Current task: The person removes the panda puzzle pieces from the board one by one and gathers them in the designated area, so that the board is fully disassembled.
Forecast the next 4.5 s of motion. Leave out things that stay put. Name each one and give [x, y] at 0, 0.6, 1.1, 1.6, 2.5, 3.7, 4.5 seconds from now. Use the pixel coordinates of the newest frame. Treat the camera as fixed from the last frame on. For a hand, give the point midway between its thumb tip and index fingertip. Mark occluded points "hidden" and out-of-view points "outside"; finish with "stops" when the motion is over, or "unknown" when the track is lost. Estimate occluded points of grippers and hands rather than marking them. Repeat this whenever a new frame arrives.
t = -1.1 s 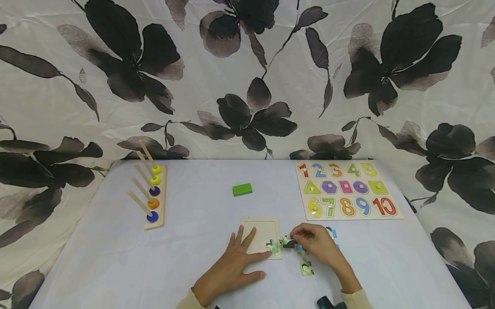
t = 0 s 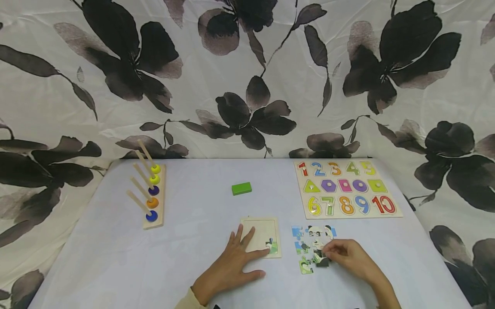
right hand: [314, 251] [316, 254] [315, 254] [301, 244] [272, 226] [262, 237] [265, 235]

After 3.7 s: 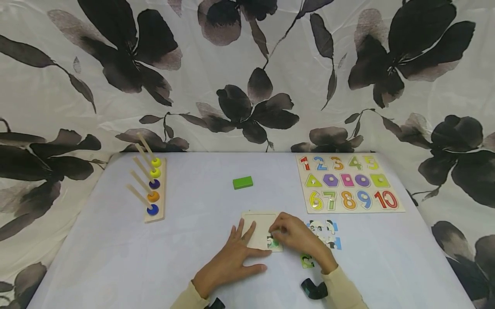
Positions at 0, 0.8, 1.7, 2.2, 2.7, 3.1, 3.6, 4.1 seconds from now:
green and white corner puzzle piece: [274, 241] [273, 241] [269, 240] [286, 237] [310, 236] [321, 240] [337, 250] [342, 258]
right hand: [264, 232] [266, 230] [263, 236] [280, 231] [304, 231] [313, 234] [328, 243] [333, 252]

